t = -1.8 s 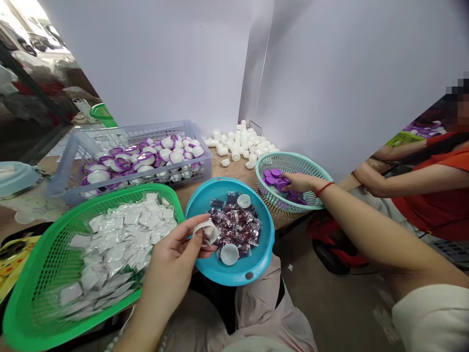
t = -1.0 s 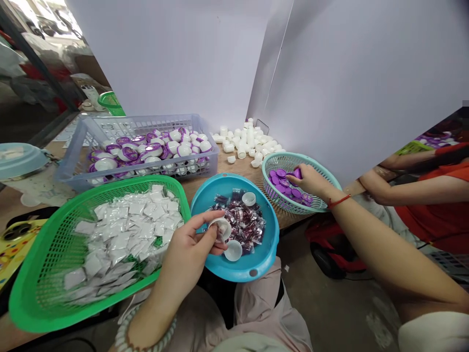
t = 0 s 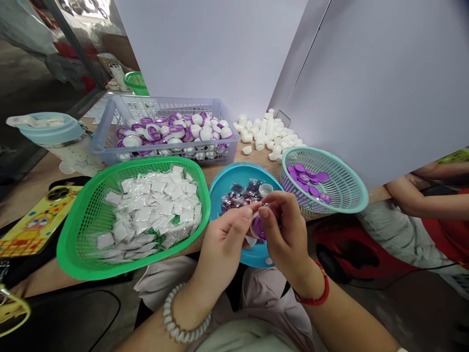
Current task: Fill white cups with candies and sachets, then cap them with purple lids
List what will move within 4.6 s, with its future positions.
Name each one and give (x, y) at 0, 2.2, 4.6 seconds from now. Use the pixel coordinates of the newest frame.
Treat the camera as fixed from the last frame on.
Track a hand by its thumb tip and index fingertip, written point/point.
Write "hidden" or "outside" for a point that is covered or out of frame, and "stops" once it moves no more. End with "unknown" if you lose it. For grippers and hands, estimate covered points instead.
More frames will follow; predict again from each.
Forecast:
white plastic cup: (254, 222) (222, 224) hidden
purple lid: (259, 227) (223, 237) hidden
left hand: (253, 208)/(262, 204) (210, 227)/(231, 212) (137, 214)/(155, 204)
right hand: (263, 208)/(262, 206) (236, 239)/(227, 220) (253, 203)/(248, 201)

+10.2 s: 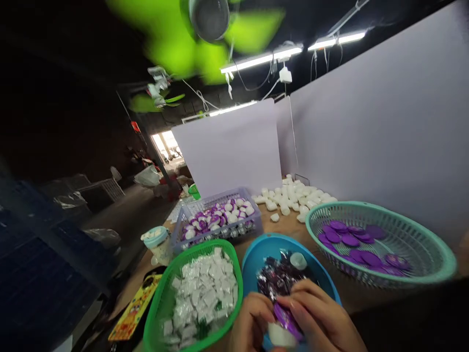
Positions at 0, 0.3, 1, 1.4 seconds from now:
white plastic cup: (281, 335) (283, 335) (271, 318) (260, 317)
purple lid: (287, 320) (283, 319) (265, 304) (257, 302)
left hand: outside/(273, 325) (289, 349)/(267, 301) (269, 317)/(265, 306) (257, 315)/(255, 312)
right hand: (290, 301)/(274, 311) (296, 311)/(273, 327) (271, 331)/(267, 303) (260, 329)/(257, 304)

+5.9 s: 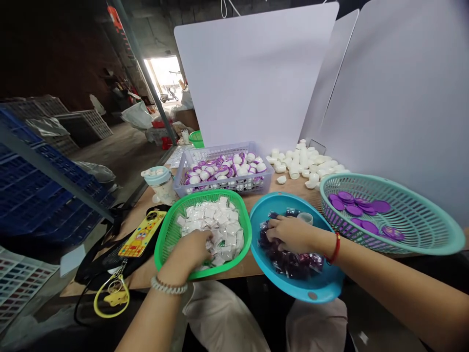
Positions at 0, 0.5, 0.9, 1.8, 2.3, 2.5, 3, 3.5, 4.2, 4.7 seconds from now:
white plastic cup: (305, 218) (305, 219) (300, 220) (313, 223) (325, 226) (320, 227) (317, 231) (308, 229) (290, 217) (308, 228)
dark wrapped candy: hidden hidden hidden (332, 218) (327, 217) (320, 217) (316, 224) (312, 233) (292, 219) hidden
left hand: (206, 255)/(211, 237) (203, 253)/(219, 239) (212, 232)/(216, 233) (298, 216)/(292, 211) (333, 217)/(313, 208) (326, 209)/(314, 224) (328, 228)/(313, 231) (325, 220)/(306, 220) (299, 213)/(289, 206) (325, 222)/(306, 215)
right hand: (280, 245)/(271, 244) (310, 218)/(312, 223) (309, 225)/(310, 228) (329, 226)/(341, 230) (342, 225)/(340, 227) (327, 241)/(323, 225) (329, 243)/(326, 243) unknown

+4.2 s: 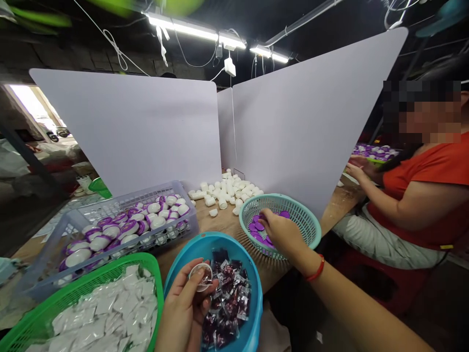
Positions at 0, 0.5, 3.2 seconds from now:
white plastic cup: (201, 277) (212, 288) (182, 336)
purple lid: hidden (221, 294) (181, 317)
left hand: (209, 268)/(201, 260) (223, 276)/(215, 268) outside/(179, 322)
right hand: (261, 222)/(259, 221) (217, 296)/(207, 275) (190, 343)/(190, 309)

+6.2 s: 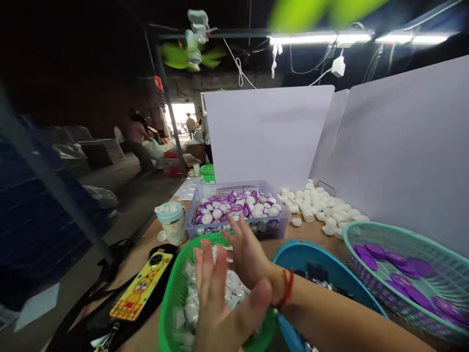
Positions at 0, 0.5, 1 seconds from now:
left hand: (247, 289)/(220, 241) (248, 295)/(231, 246) unknown
right hand: (219, 237)/(207, 214) (266, 259)/(257, 241) (342, 323)/(311, 314)

